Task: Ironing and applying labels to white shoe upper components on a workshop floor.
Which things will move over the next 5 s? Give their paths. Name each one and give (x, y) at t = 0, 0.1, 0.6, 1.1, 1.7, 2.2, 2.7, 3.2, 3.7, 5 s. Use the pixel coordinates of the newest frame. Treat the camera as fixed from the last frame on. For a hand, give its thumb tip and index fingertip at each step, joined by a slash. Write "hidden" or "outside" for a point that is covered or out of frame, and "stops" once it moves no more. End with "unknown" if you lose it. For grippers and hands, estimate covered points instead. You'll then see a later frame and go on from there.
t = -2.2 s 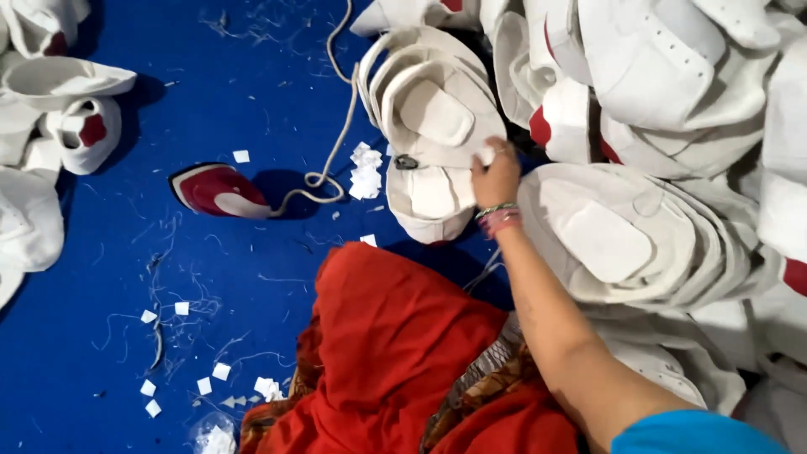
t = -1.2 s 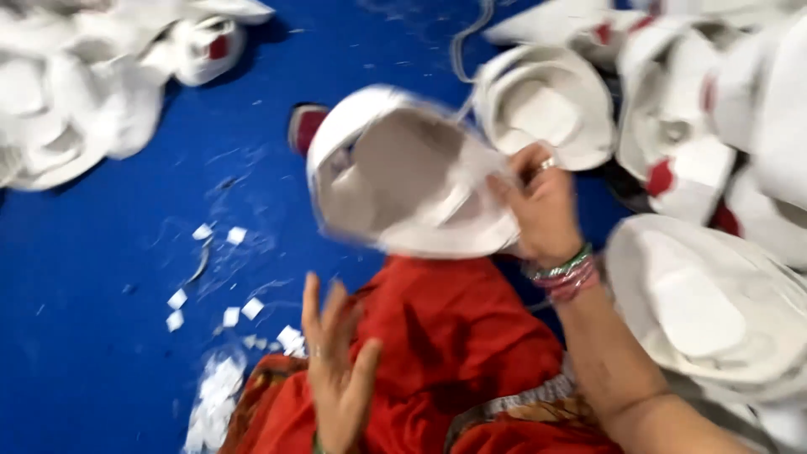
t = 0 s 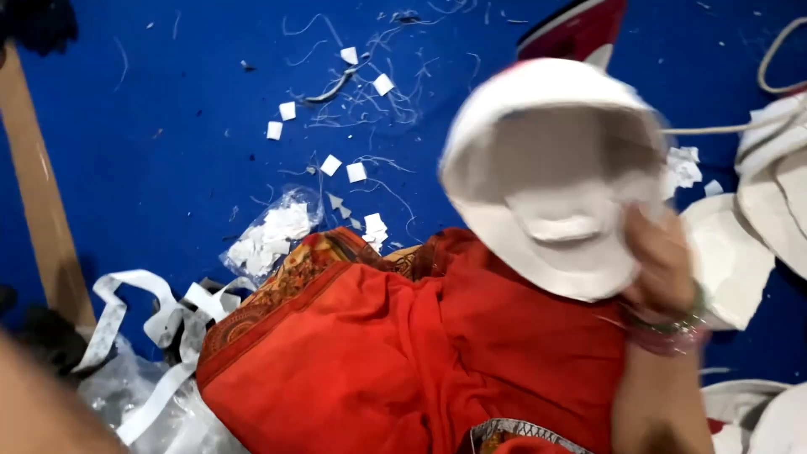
white shoe upper: (555, 179) (620, 181) (656, 152) (496, 180) (488, 161) (481, 151) (489, 156) (486, 156) (487, 156) (469, 178)
small white printed label: hidden hidden hidden hidden hidden hidden hidden (614, 176) (612, 184) (472, 134)
right hand: (634, 211)/(596, 205) (668, 228)/(630, 219) (648, 206)/(615, 186) (603, 164)/(539, 149) (466, 268)/(482, 208) (651, 221)/(647, 202) (579, 223)/(587, 189) (612, 180)/(621, 175) (618, 182)/(614, 178) (469, 130)/(467, 131)

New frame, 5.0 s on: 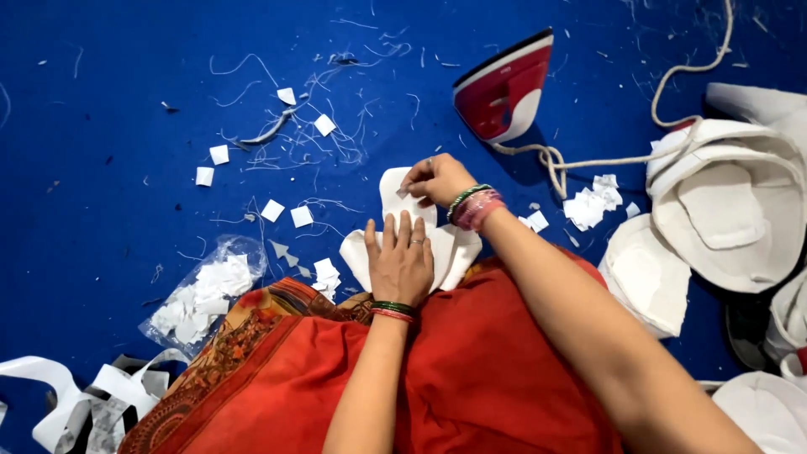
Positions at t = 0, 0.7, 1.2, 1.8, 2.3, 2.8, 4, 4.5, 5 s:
red and white electric iron: (504, 91) (504, 91) (504, 91) (450, 167) (462, 158) (475, 160) (524, 103) (497, 105) (498, 119)
white shoe upper: (646, 271) (646, 271) (646, 271) (646, 271) (646, 271) (646, 271) (646, 271) (646, 271) (653, 294)
left hand: (426, 239)/(416, 216) (412, 224)/(395, 194) (411, 224)/(395, 191) (414, 224)/(394, 195) (418, 227)/(402, 202) (465, 259)/(436, 221) (442, 216)/(431, 200) (548, 2)/outside (295, 299)/(301, 284)
right hand: (408, 190)/(405, 190) (407, 186)/(414, 183) (503, 148)/(539, 137) (403, 187)/(429, 163) (417, 178)/(449, 161) (433, 185)/(458, 162) (529, 96)/(551, 103) (493, 123)/(509, 121) (645, 268)/(647, 263)

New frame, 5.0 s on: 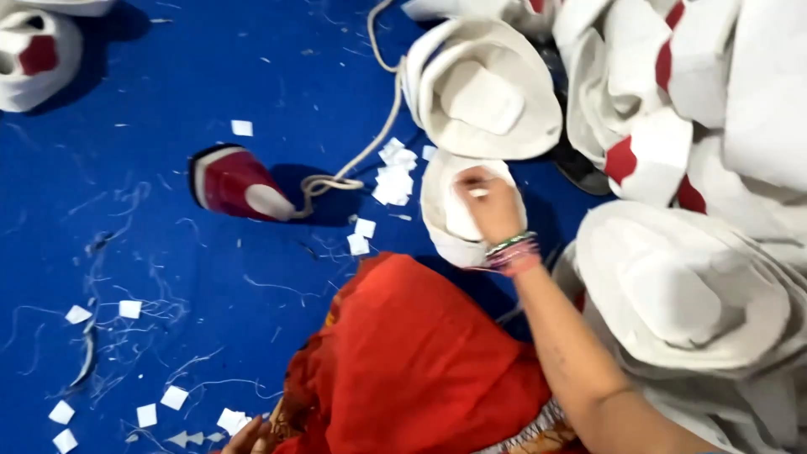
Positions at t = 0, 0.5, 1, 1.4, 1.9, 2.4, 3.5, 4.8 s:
white shoe upper: (469, 208) (561, 220) (136, 445) outside outside outside outside (227, 426)
small white printed label: hidden hidden hidden hidden hidden (224, 439) (215, 422) (253, 312)
left hand: (261, 442)/(258, 424) (307, 408)/(303, 387) (187, 423)/(161, 391) outside (255, 375)/(258, 388) (234, 337)/(232, 344) (210, 425)/(209, 419) (267, 346)/(258, 320)
right hand: (449, 194)/(451, 186) (571, 198)/(563, 174) (320, 251)/(314, 235) (248, 348)/(233, 345) (209, 377)/(200, 331) (305, 376)/(288, 369) (289, 384)/(269, 388) (300, 359)/(258, 311)

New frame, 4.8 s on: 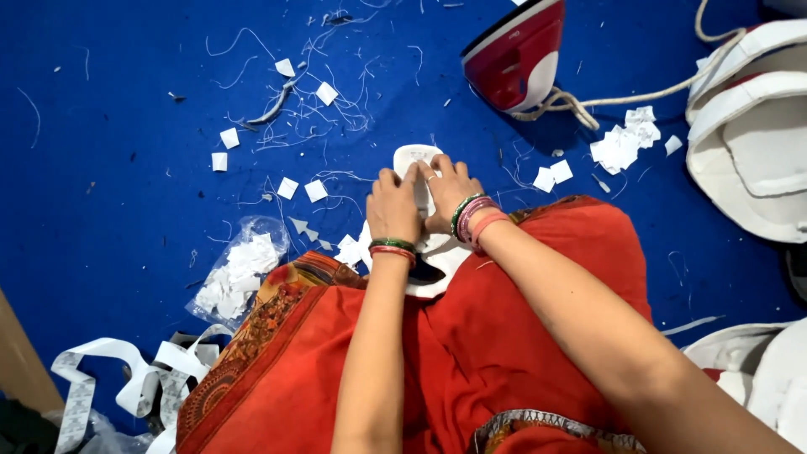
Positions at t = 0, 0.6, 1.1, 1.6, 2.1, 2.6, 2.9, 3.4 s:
red and white electric iron: (514, 61) (514, 61) (494, 42) (471, 129) (445, 137) (454, 134) (426, 129) (438, 141)
left hand: (409, 195)/(417, 168) (410, 197)/(410, 165) (405, 193)/(408, 162) (414, 194)/(414, 168) (459, 217)/(426, 191) stops
right hand: (426, 226)/(420, 161) (460, 218)/(447, 174) (498, 89)/(518, 63) (425, 157)/(443, 133) (406, 160)/(430, 132) (418, 165)/(439, 132) (388, 151)/(413, 116) (403, 160)/(423, 126)

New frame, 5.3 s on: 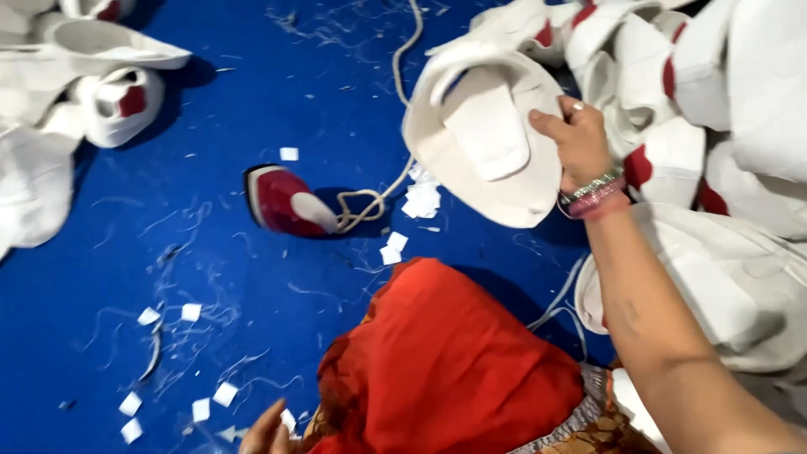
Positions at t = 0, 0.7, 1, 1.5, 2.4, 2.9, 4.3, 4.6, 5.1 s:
white shoe upper: (485, 136) (239, 354) (293, 388) (283, 362) (300, 356) (307, 356) (297, 372) (301, 375) (304, 374)
small white printed label: (397, 241) (397, 241) (397, 241) (397, 241) (397, 241) (392, 249) (284, 313) (294, 305) (283, 312)
left hand: (278, 429)/(277, 417) (257, 384)/(223, 364) (297, 367)/(295, 378) (259, 344)/(246, 331) (313, 365)/(292, 338) (322, 367)/(312, 339) (303, 377)/(281, 351) (300, 373)/(292, 358) (301, 348)/(273, 328)
right hand: (522, 121)/(534, 129) (276, 285)/(255, 300) (281, 373)/(267, 360) outside/(303, 397) (395, 243)/(399, 237) (392, 250)/(391, 241) (272, 320)/(262, 321) (283, 305)/(271, 298) (273, 308)/(263, 299)

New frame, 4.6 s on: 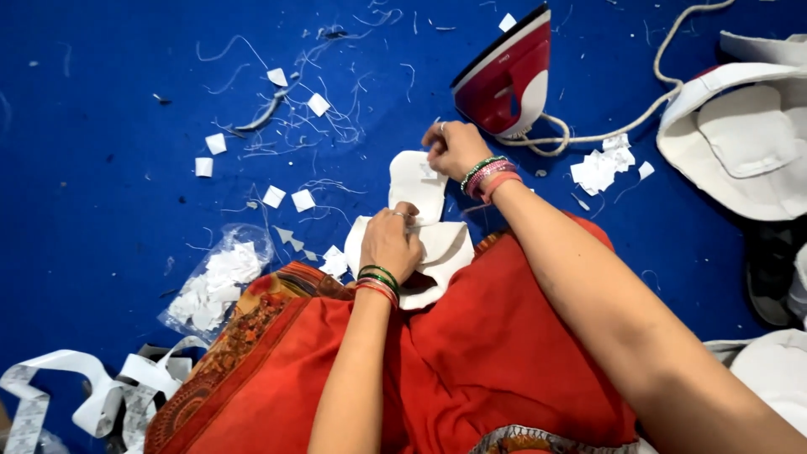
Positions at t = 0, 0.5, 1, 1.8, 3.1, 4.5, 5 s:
red and white electric iron: (504, 78) (504, 78) (504, 78) (504, 78) (504, 78) (504, 78) (471, 115)
small white printed label: (429, 172) (421, 167) (421, 167) (424, 165) (376, 177) (410, 167) (413, 171)
left hand: (412, 232)/(415, 215) (430, 214)/(416, 177) (431, 212)/(416, 175) (432, 212)/(416, 175) (442, 221)/(425, 196) (431, 208)/(410, 176) (431, 210)/(410, 176)
right hand: (436, 165)/(428, 150) (426, 160)/(421, 145) (436, 161)/(436, 147) (426, 165)/(417, 157) (419, 194)/(409, 174) (506, 170)/(528, 177) (461, 106)/(490, 76)

